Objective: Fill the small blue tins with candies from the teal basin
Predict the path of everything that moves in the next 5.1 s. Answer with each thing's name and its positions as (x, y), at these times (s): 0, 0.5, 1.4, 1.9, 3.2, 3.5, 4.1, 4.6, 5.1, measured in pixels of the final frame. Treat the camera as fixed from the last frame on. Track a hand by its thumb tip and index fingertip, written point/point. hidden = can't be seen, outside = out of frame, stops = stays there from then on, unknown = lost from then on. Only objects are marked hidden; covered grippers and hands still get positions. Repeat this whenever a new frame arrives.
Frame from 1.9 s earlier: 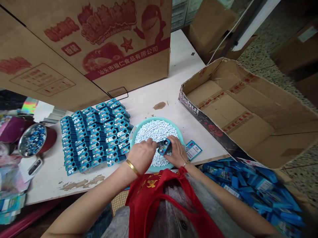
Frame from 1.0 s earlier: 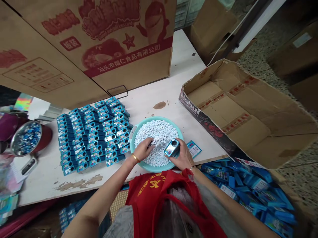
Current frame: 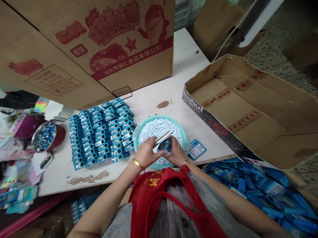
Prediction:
small blue tin: (165, 145) (124, 167) (102, 167) stops
small blue tin: (196, 149) (196, 149) (206, 143) (211, 146) (171, 142) (171, 142) (187, 140) (182, 141) (173, 142)
narrow metal scoop: (164, 138) (123, 163) (115, 161) (156, 153) (162, 144) (165, 143) (160, 143) (156, 142) (167, 143)
left hand: (165, 151)/(159, 144) (122, 174)/(122, 168) (117, 167)/(115, 162) (154, 156)/(154, 155) (156, 148)/(157, 145) (157, 146)/(160, 146) (158, 142)/(161, 139) (156, 147)/(158, 142) (157, 147)/(159, 149)
right hand: (163, 151)/(168, 135) (182, 147)/(185, 137) (202, 145)/(206, 136) (243, 149)/(208, 137) (177, 148)/(173, 140) (176, 148)/(172, 140) (185, 144)/(189, 138) (183, 146)/(181, 139) (178, 148)/(174, 139)

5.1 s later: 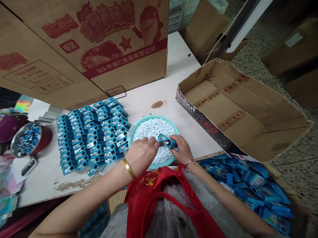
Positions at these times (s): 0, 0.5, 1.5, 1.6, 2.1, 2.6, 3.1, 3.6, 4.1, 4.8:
small blue tin: (167, 141) (180, 140) (165, 142) (165, 142) (180, 139) (180, 139) (167, 142) (165, 143) (164, 144) (177, 137)
narrow metal scoop: (162, 143) (162, 143) (162, 143) (161, 144) (159, 144) (158, 143) (162, 143) (160, 144) (153, 146) (152, 148)
left hand: (153, 147)/(155, 149) (153, 145)/(155, 142) (152, 146)/(155, 146) (152, 148)/(154, 149) (150, 148)/(152, 145) (153, 148)/(154, 143) (153, 145)/(158, 140) (151, 150)/(152, 149) (144, 149)/(148, 148) (152, 152)/(153, 148)
right hand: (172, 147)/(168, 139) (179, 144)/(182, 137) (170, 146)/(166, 139) (170, 146)/(167, 139) (180, 143)/(182, 136) (180, 144)/(182, 137) (171, 146)/(168, 139) (169, 147)/(166, 139) (165, 147)/(165, 140) (173, 141)/(178, 135)

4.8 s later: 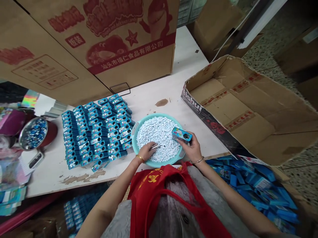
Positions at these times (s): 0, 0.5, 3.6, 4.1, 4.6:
small blue tin: (182, 136) (171, 139) hidden hidden hidden
narrow metal scoop: (156, 146) (162, 143) (155, 125) (162, 125) (176, 121)
teal basin of candies: (158, 139) (158, 139) (176, 120) (182, 118) (182, 118)
left hand: (156, 150)/(157, 146) (155, 148)/(159, 144) (162, 135)/(152, 132) (163, 130)/(156, 128) (174, 128)/(173, 121)
right hand: (178, 140)/(183, 134) (175, 144)/(173, 137) unknown

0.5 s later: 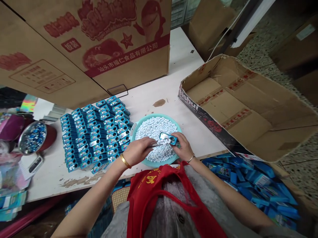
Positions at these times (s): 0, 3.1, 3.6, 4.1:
narrow metal scoop: (159, 143) (153, 125) (160, 125) (174, 121)
teal basin of candies: (157, 139) (173, 120) (179, 117) (179, 117)
left hand: (153, 148)/(156, 144) (160, 135)/(151, 133) (161, 130)/(154, 128) (172, 127)/(171, 121)

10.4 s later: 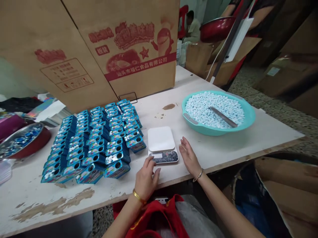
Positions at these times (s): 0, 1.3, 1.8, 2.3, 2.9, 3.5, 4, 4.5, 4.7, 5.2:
small blue tin: (136, 143) (136, 143) (136, 143) (136, 143) (136, 143) (143, 139) (145, 140) (147, 141) (142, 143) (159, 131)
left hand: (157, 170)/(158, 168) (157, 190)/(155, 189) (150, 195)/(149, 198) (148, 197)/(147, 200) (138, 153)/(138, 148) (146, 138)/(140, 137) unknown

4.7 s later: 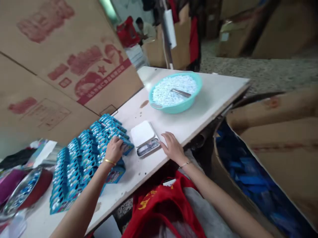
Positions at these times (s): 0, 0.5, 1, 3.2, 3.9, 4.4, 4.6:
small blue tin: (126, 146) (133, 130) (134, 129) (123, 102) stops
small blue tin: (119, 143) (119, 143) (119, 143) (119, 143) (120, 134) (139, 129) (133, 127)
left hand: (126, 144)/(124, 146) (132, 130)/(132, 132) (126, 136)/(128, 133) (124, 105)/(122, 99) (123, 134)/(120, 138) (140, 130)/(139, 133) (132, 128)/(131, 129)
right hand: (160, 141)/(160, 135) (161, 145)/(160, 139) (162, 140)/(162, 135) (163, 139)/(164, 138) (156, 135)/(158, 134) stops

